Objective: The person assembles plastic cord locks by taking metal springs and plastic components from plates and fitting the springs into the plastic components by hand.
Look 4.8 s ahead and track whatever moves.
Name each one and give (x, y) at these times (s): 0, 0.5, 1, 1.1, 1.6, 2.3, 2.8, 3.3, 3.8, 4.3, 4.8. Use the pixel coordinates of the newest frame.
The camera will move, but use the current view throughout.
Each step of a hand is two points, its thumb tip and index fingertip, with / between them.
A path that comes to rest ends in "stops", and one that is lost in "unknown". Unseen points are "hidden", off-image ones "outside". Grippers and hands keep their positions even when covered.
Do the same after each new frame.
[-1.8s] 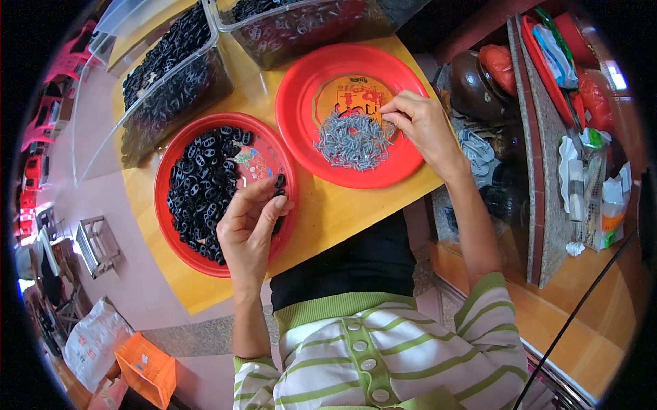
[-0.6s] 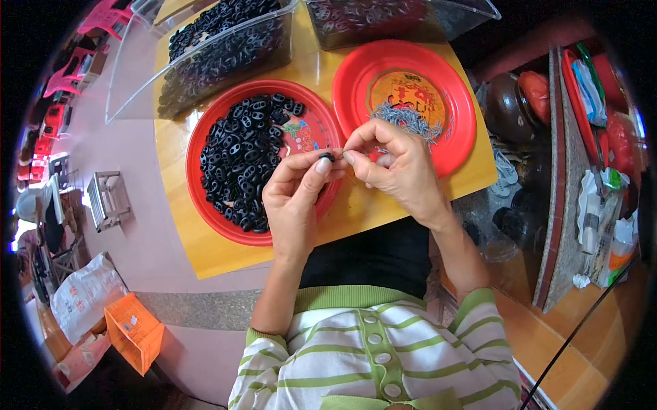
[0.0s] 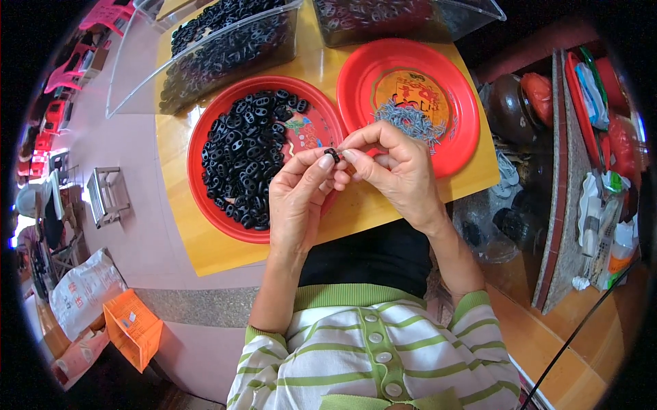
black plastic cord lock plunger: (332, 155) (331, 152) (335, 155) (335, 155) (327, 168) (331, 169) (306, 158) (321, 163) (322, 162) (325, 161) (327, 158)
small metal spring: (340, 153) (337, 154) (341, 155) (340, 156) (338, 168) (342, 168) (317, 156) (332, 159) (330, 161) hidden hidden
black oval cord lock housing: (302, 106) (302, 106) (302, 106) (302, 106) (302, 106) (302, 111) (317, 127) (347, 150) (346, 154) (337, 159) (334, 156)
left hand: (323, 159)/(331, 151) (324, 157)/(330, 149) (328, 161)/(335, 152) (329, 162)/(336, 153) (316, 171)/(323, 163) (322, 172)/(328, 164) (303, 165)/(304, 157) (315, 169)/(317, 160) (316, 166)/(317, 162) (322, 167)/(323, 163) (323, 166)/(324, 157)
right hand: (353, 154)/(349, 147) (349, 155)/(347, 150) (351, 154)/(352, 150) (349, 155)/(350, 153) (315, 115)/(317, 106) (313, 111)/(311, 100) (324, 131)/(328, 122) (355, 155)/(345, 139) (355, 159)/(346, 142) (349, 165)/(339, 147) (346, 160)/(338, 151)

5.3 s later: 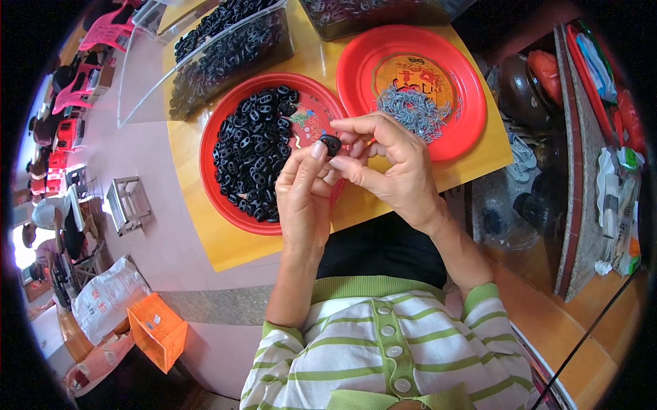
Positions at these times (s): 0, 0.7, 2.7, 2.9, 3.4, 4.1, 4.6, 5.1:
black plastic cord lock plunger: (326, 147) (350, 152) hidden hidden hidden hidden hidden hidden
black oval cord lock housing: (331, 145) (355, 150) hidden hidden hidden hidden hidden hidden
small metal spring: hidden hidden (429, 85) (399, 116) (380, 129) (351, 150) stops
left hand: (317, 150)/(325, 147) (349, 161)/(342, 145) (330, 151)/(335, 143) (333, 155)/(340, 142) (324, 152)/(321, 134) (332, 161)/(340, 151) stops
right hand: (345, 157)/(337, 134) (359, 165)/(359, 147) (438, 89)/(437, 86) (410, 119)/(412, 112) (358, 174)/(356, 161) (364, 153)/(365, 144) (361, 158)/(366, 152) (362, 153)/(362, 146)

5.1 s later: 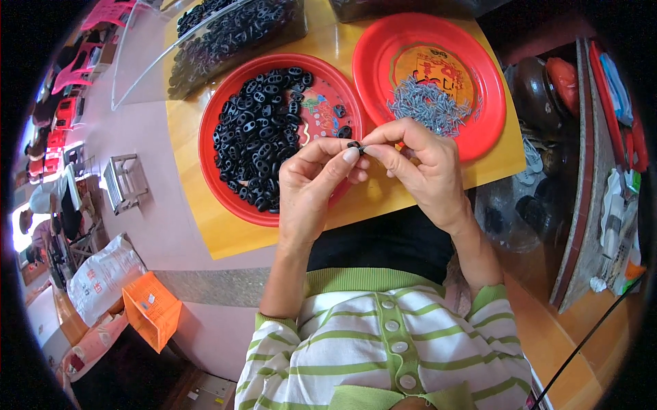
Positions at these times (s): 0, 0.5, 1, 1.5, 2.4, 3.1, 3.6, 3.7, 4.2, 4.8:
black plastic cord lock plunger: (354, 147) (347, 153) (356, 158) (354, 157) (358, 163) (355, 138) (360, 128) stops
small metal spring: (362, 148) (357, 152) (367, 156) (364, 156) (369, 163) (365, 135) (368, 124) (367, 124) (365, 122) hidden
black oval cord lock housing: hidden hidden hidden (298, 116) (312, 108) (371, 106) (377, 113) (375, 114) (375, 113) (371, 118)
left hand: (347, 150)/(355, 145) (341, 156)/(346, 151) (350, 160)/(355, 157) (348, 159)/(354, 156) (350, 166)/(356, 162) (350, 143)/(355, 139) (356, 132)/(359, 127) (355, 132)/(357, 126) (355, 132)/(356, 124) (356, 135)/(357, 130)
right hand: (377, 148)/(377, 142) (344, 100)/(341, 95) (303, 109)/(297, 99) (313, 112)/(313, 103) (316, 111)/(307, 101) (386, 107)/(375, 86) (392, 118)/(386, 108) (391, 119)/(384, 110) (390, 118)/(382, 108) (385, 125)/(379, 109)

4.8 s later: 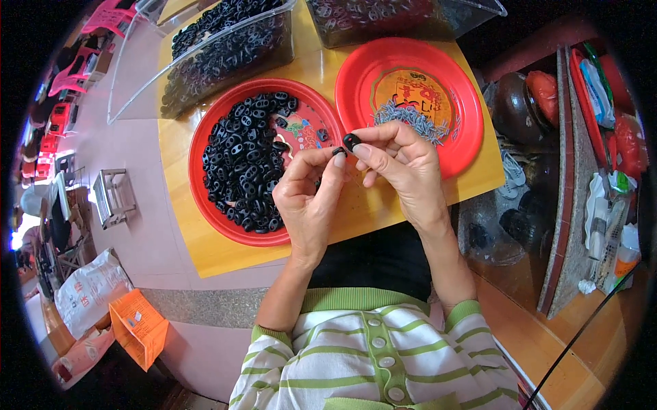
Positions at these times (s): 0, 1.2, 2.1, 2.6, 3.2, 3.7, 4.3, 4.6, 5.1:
black plastic cord lock plunger: (339, 153) (346, 155) (351, 149) (343, 154) (353, 178) (352, 184) hidden hidden hidden
black oval cord lock housing: (352, 142) (353, 149) (357, 148) (347, 152) (358, 177) (356, 182) hidden hidden hidden
black plastic cord lock plunger: (322, 135) (322, 135) (322, 135) (322, 135) (322, 135) (322, 135) (322, 135) (325, 142) (331, 156)
left hand: (338, 159)/(339, 153) (342, 163)/(345, 151) (343, 159)/(348, 151) (325, 155)/(337, 156) (354, 188)/(347, 165) (350, 195)/(344, 176) (319, 146)/(315, 126) (324, 149)/(321, 131) (320, 149)/(319, 142)
right hand: (365, 148)/(360, 134) (367, 153)/(361, 142) (369, 157)/(366, 142) (354, 168)/(356, 140) (362, 194)/(361, 169) (357, 201)/(358, 176) outside (404, 54)/(405, 50) (402, 100)/(401, 92)

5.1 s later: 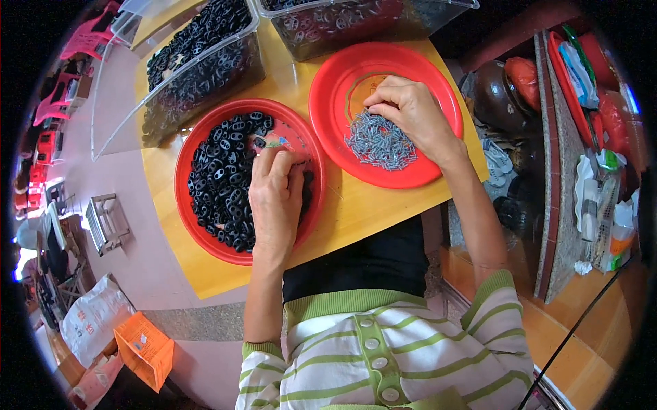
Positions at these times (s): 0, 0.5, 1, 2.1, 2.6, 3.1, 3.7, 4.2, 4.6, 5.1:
black plastic cord lock plunger: (310, 173) (317, 190) (324, 186) (326, 192) (313, 191) (310, 216) (302, 210) (319, 187) (317, 180) (320, 181)
small metal spring: hidden hidden (352, 182) (336, 195) (323, 191) (320, 218) (310, 210) (325, 181) stops
black oval cord lock housing: hidden hidden hidden hidden hidden (266, 159) (280, 154) (338, 147) (344, 161) (336, 173)
left hand: (299, 165)/(297, 159) (312, 194)/(311, 184) (315, 193)/(321, 177) (323, 199)/(323, 182) (310, 197)/(311, 181) (301, 222)/(304, 208) (297, 215)/(298, 200) (311, 193)/(312, 181) (309, 184)/(311, 174) (317, 185)/(317, 172)
right hand: (376, 106)/(375, 99) (386, 109)/(388, 102) (362, 183)/(364, 175) (347, 196)/(352, 191) (337, 181)/(330, 172) (274, 162)/(268, 154) (290, 159)/(279, 143) (352, 147)/(346, 135) (356, 162)/(345, 146) (349, 175)/(336, 159)

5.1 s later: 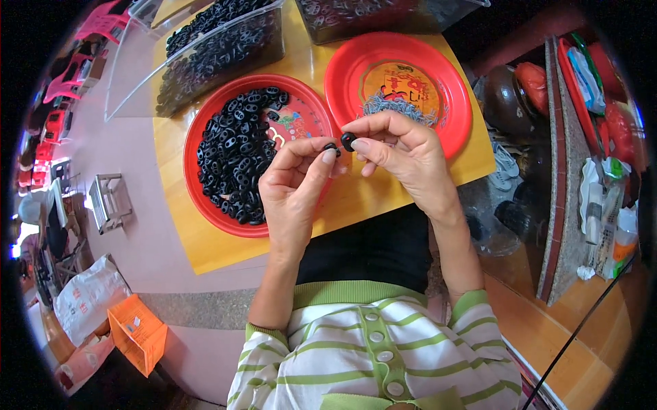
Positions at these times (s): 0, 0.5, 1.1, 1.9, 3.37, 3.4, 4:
black plastic cord lock plunger: (332, 150) (333, 146) (315, 145) (333, 159) hidden hidden hidden
black oval cord lock housing: (349, 141) (341, 143) (319, 143) (338, 158) hidden hidden hidden
black plastic cord lock plunger: (273, 116) (273, 116) (273, 116) (273, 116) hidden hidden (319, 147)
left hand: (328, 154)/(329, 142) (327, 154)/(329, 138) (308, 152)/(314, 143) (333, 169)/(327, 146) (270, 129)/(275, 115) (271, 129)/(276, 115) (313, 152)/(312, 146)
right hand: (362, 144)/(349, 129) (355, 145)/(348, 136) (336, 159)/(335, 134) (344, 172)/(348, 153) (390, 91)/(387, 84) (389, 91)/(386, 84) (398, 102)/(396, 103)

